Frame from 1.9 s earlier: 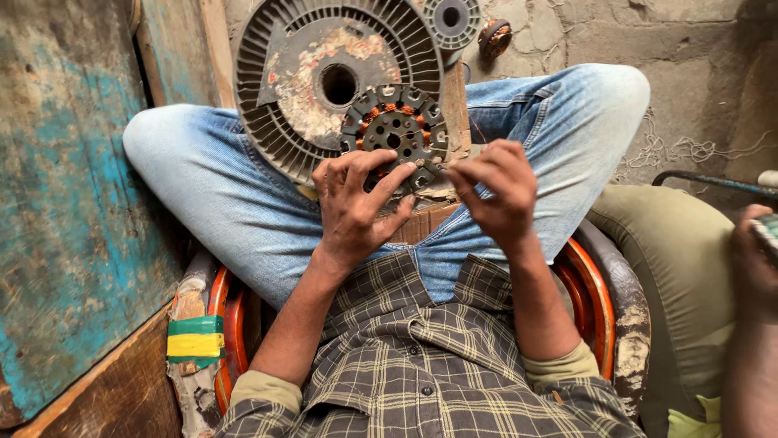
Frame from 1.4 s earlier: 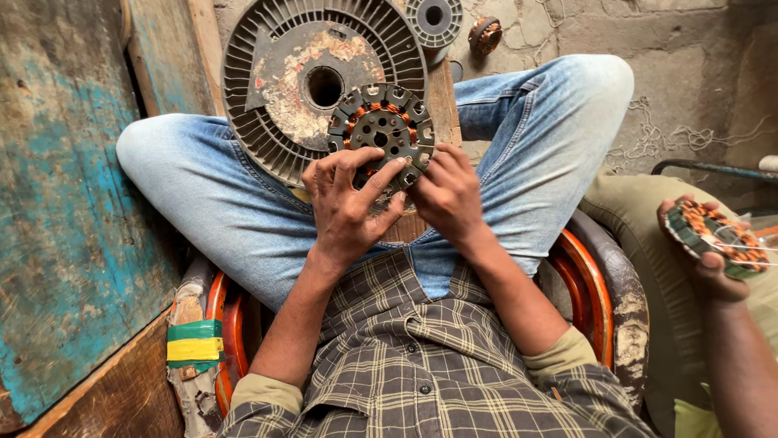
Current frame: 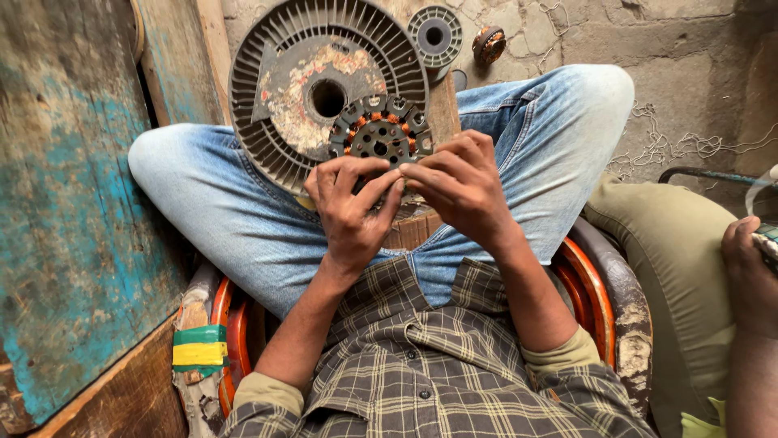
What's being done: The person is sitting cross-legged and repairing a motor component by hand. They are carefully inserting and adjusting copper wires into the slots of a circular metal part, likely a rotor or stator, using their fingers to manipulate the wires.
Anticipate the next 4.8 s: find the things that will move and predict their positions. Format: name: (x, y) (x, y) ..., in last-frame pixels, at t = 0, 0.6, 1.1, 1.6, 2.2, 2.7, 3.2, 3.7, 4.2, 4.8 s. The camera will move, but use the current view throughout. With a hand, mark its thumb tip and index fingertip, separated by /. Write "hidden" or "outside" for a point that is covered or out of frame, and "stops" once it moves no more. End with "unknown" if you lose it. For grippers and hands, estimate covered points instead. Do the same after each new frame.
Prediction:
small grey spool of copper wire: (434, 40) (434, 40) (434, 40) (433, 45) (449, 54) outside (612, 45) (640, 25) (672, 24) (639, 17)
left hand: (402, 184)/(395, 173) (396, 163)/(387, 159) (398, 156)/(390, 151) (395, 153)/(389, 152) (396, 148)/(394, 147) (383, 134)/(382, 135) (383, 128)/(386, 128) outside outside outside
right hand: (406, 188)/(407, 165) (417, 95)/(407, 81) (425, 48)/(427, 23) (408, 66)/(409, 38) (434, 95)/(422, 39) outside (671, 32)/outside (719, 40)/outside (768, 263)/(757, 229) (628, 45)/(662, 0)

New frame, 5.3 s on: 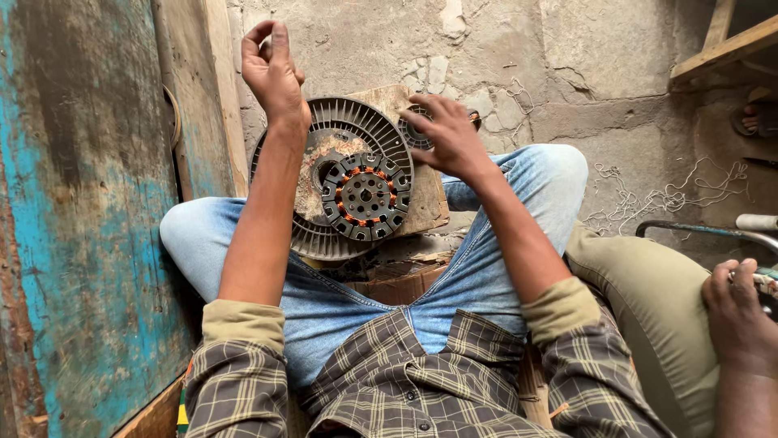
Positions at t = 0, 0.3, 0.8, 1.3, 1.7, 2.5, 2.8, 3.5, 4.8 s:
round metal stator with copper windings: (366, 196) (371, 190) (370, 200) (379, 200) (378, 212) stops
left hand: (282, 23)/(277, 21) (339, 1)/(338, 21) (393, 92)/(363, 62) (400, 251)/(392, 161) (401, 257)/(374, 190) (392, 261)/(389, 237) (393, 260)/(391, 234) (393, 258)/(378, 234) (395, 254)/(393, 229)
right hand: (410, 151)/(405, 114) (390, 210)/(367, 203) (401, 222)/(392, 213) (391, 219)/(397, 211) (396, 218)/(403, 211) (415, 241)/(416, 233) (415, 248)/(415, 240) (402, 262)/(399, 252) (423, 235)/(425, 230)

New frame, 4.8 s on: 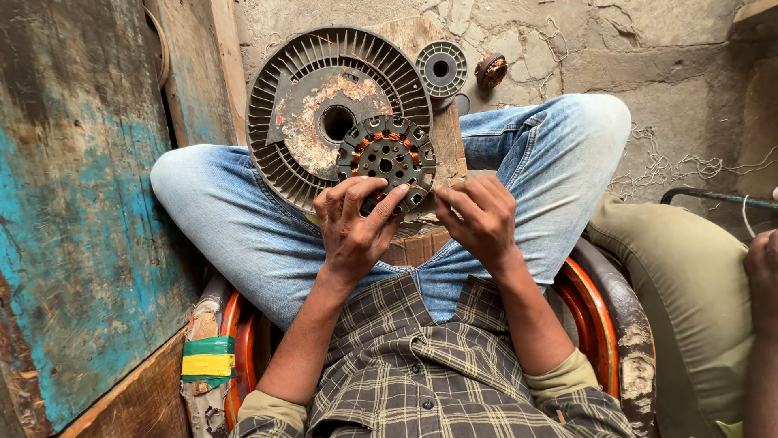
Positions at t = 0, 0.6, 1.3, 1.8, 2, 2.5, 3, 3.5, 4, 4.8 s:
right hand: (436, 197)/(439, 191) (412, 222)/(416, 214) (405, 218)/(411, 211) (397, 170)/(407, 163) (412, 185)/(421, 174) (433, 162)/(438, 158) (479, 136)/(485, 124) (557, 168)/(564, 161) outside (539, 270)/(574, 201)

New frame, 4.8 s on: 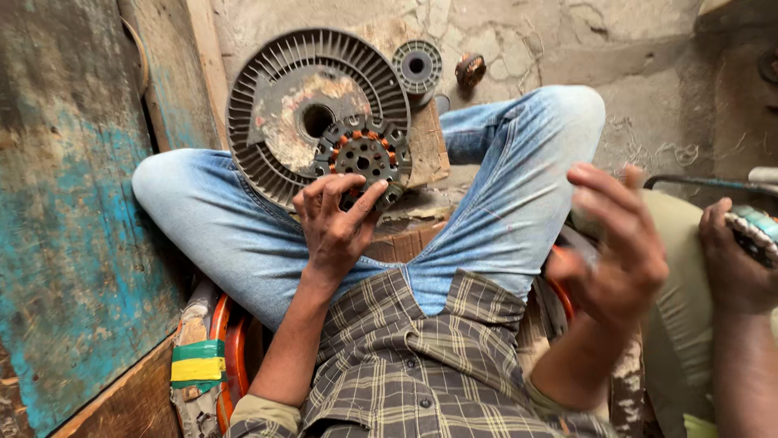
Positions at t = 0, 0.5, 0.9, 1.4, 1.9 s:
right hand: (519, 250)/(551, 181) (414, 194)/(415, 180) (406, 197)/(408, 187) (393, 213)/(397, 211) (383, 183)/(389, 177)

